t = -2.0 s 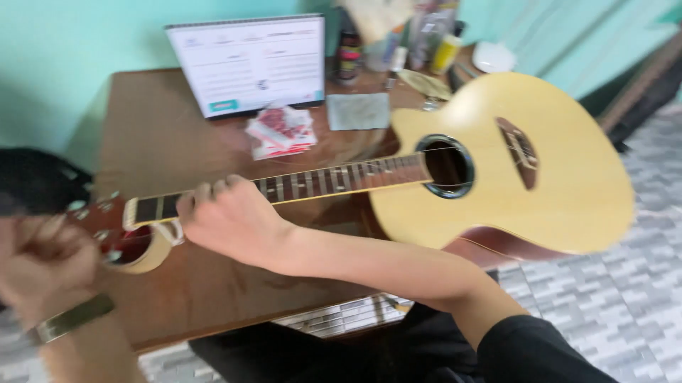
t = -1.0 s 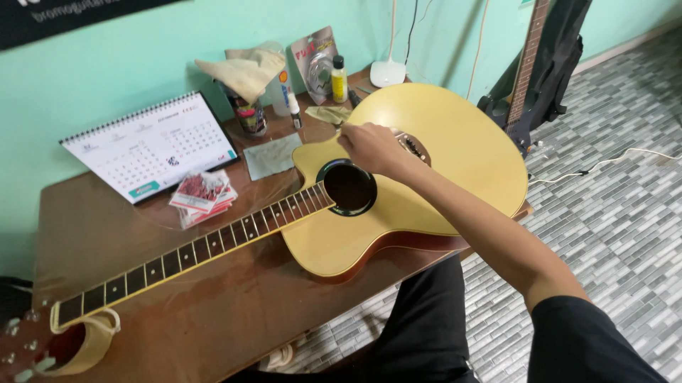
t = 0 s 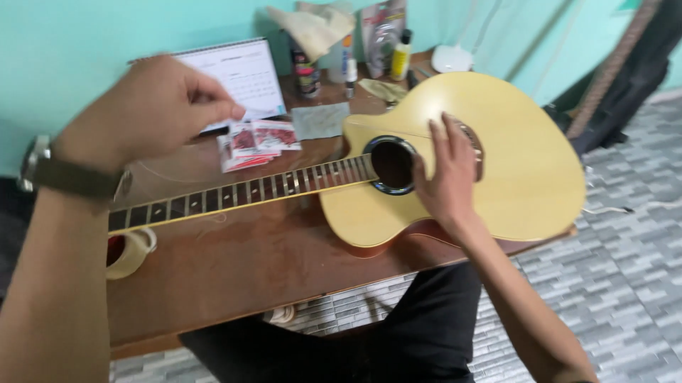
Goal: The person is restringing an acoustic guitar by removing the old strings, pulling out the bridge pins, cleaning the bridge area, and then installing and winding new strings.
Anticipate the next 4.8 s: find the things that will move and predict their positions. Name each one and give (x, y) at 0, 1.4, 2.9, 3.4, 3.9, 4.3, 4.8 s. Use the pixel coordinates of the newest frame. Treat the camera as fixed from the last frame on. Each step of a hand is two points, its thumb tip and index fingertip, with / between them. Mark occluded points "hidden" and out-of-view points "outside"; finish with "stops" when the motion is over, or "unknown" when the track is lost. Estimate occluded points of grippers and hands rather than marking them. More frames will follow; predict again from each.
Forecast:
bunch of old guitar strings: (261, 119) (282, 179) hidden (280, 186) (283, 185) (283, 185) (289, 181)
black-handled screwdriver: (412, 79) (412, 79) (504, 31) (500, 185) (496, 188) (496, 190) (492, 184)
left hand: (237, 112)/(233, 130) (135, 215)/(133, 214) unknown
right hand: (417, 154)/(432, 121) (328, 308)/(314, 295) (500, 27)/(498, 31) (496, 196)/(500, 178) (501, 203)/(500, 177) (501, 204)/(501, 178) (491, 195)/(491, 174)

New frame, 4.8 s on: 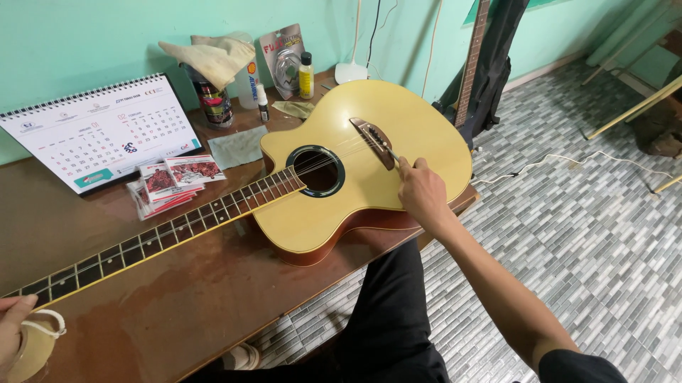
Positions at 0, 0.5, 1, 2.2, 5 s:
black-handled screwdriver: (404, 166) (400, 168) (399, 168) (391, 172) (347, 155)
right hand: (405, 174)/(401, 158) (405, 177)/(399, 155) (405, 176)/(399, 154) (397, 180)/(395, 173) (332, 155)/(335, 152)

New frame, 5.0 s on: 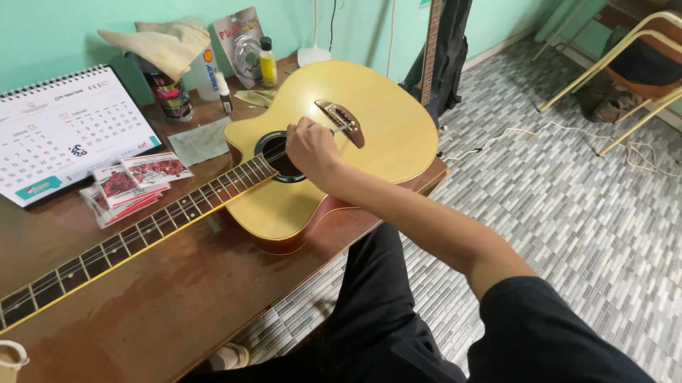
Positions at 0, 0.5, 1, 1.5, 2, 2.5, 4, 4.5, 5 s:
bunch of old guitar strings: hidden hidden (194, 210) (184, 192) (191, 186) (204, 186) (205, 193) stops
black-handled screwdriver: (318, 138) (323, 134) (348, 125) (313, 127) (312, 132) (356, 75) (321, 133) (328, 130) (325, 136)
right hand: (301, 140)/(304, 137) (305, 137)/(307, 136) (323, 139)/(308, 116) (295, 141)/(296, 145) (290, 147)/(286, 148) (343, 82)/(355, 84) (314, 140)/(313, 139) (318, 133)/(317, 132) (314, 141)/(315, 139)

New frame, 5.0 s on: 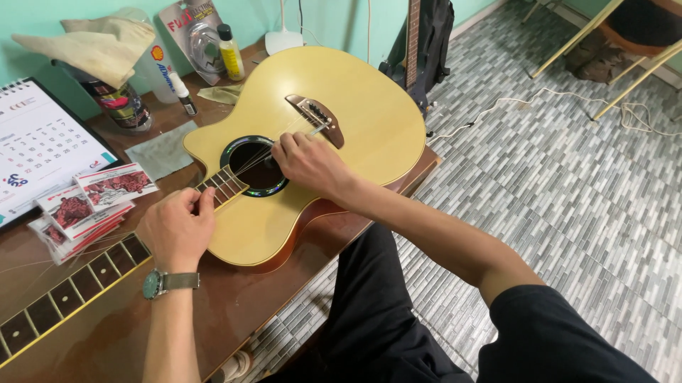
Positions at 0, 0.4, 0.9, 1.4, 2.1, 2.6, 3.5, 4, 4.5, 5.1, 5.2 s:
black-handled screwdriver: (297, 144) (299, 143) (299, 144) (299, 125) (291, 143) (297, 136) (291, 133) (301, 92) (286, 136) (281, 132) (279, 129)
left hand: (209, 193)/(200, 206) (210, 194)/(200, 207) (211, 197)/(201, 209) (213, 196)/(204, 211) (210, 193)/(200, 213) (212, 195)/(200, 213) (208, 193)/(198, 221) (209, 196)/(196, 223) (208, 199)/(196, 221) (208, 199)/(195, 218) (202, 198)/(189, 227)
right hand: (285, 151)/(286, 148) (287, 148)/(286, 144) (287, 155)/(286, 152) (289, 131)/(290, 119) (284, 148)/(283, 143) (292, 140)/(288, 135) (288, 135)/(282, 131) (292, 97)/(303, 90) (278, 141)/(276, 137) (272, 133)/(272, 128) (279, 131)/(271, 127)

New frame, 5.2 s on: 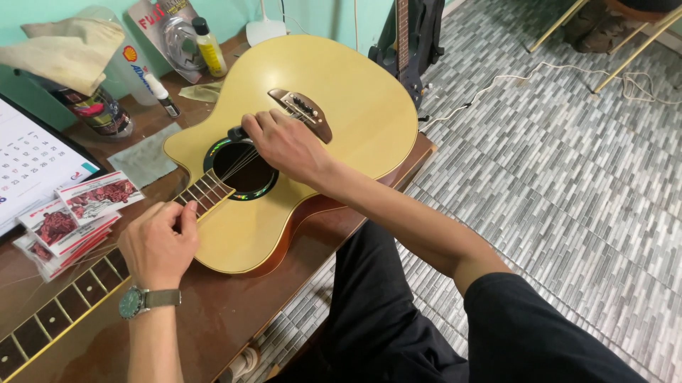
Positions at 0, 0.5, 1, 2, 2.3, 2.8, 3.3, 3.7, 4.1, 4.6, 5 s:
black-handled screwdriver: (262, 126) (263, 124) (271, 134) (267, 133) (265, 133) (264, 134) (262, 127) (273, 131) (258, 123) (286, 69) (282, 72)
left hand: (188, 202)/(176, 233) (188, 204)/(177, 232) (187, 203)/(179, 230) (188, 204)/(178, 233) (188, 203)/(179, 234) (189, 204)/(177, 235) (189, 205)/(177, 236) (188, 205)/(178, 234) (193, 205)/(181, 228) (188, 201)/(178, 227) (155, 218)/(139, 257)
right hand: (262, 127)/(254, 124) (258, 121)/(256, 121) (257, 139)/(259, 144) (256, 140)/(256, 145) (259, 138)/(254, 142) (261, 137)/(255, 140) (256, 130)/(251, 130) (262, 138)/(256, 138) (248, 131)/(229, 114) (276, 71)/(284, 56) (276, 74)/(273, 50)

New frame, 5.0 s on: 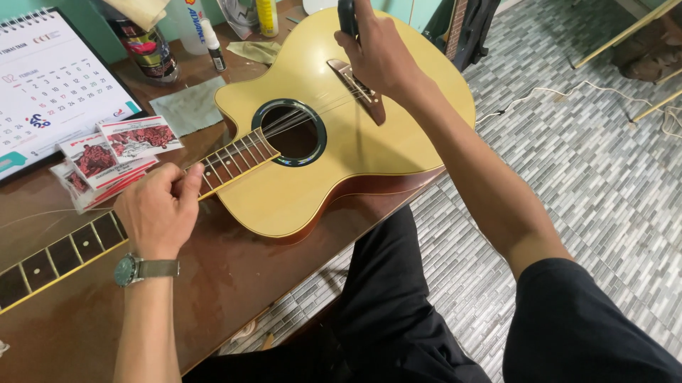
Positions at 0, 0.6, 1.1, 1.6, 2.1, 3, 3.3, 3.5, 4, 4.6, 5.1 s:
bunch of old guitar strings: (186, 177) (191, 172) (191, 168) (191, 169) (192, 168) (192, 169) (191, 167) (189, 172) (186, 172) (165, 191) (159, 192)
black-handled screwdriver: (351, 34) (320, 93) (324, 88) (322, 95) (316, 86) (313, 86) (302, 80) (354, 19) (362, 54) (190, 117) (191, 109)
small black bridge pin: (348, 67) (348, 67) (348, 67) (348, 67) (348, 67) (348, 67) (348, 67) (348, 67) (345, 66) (262, 105) (191, 139)
right hand: (343, 36)/(346, 9) (275, 115)/(298, 91) (278, 106)/(298, 93) (274, 119)/(296, 105) (277, 99)/(296, 87) (271, 101)/(291, 91) (264, 99)/(280, 74) (353, 22)/(357, 27) (347, 73)/(355, 57) (182, 114)/(189, 125) (201, 124)/(200, 120)

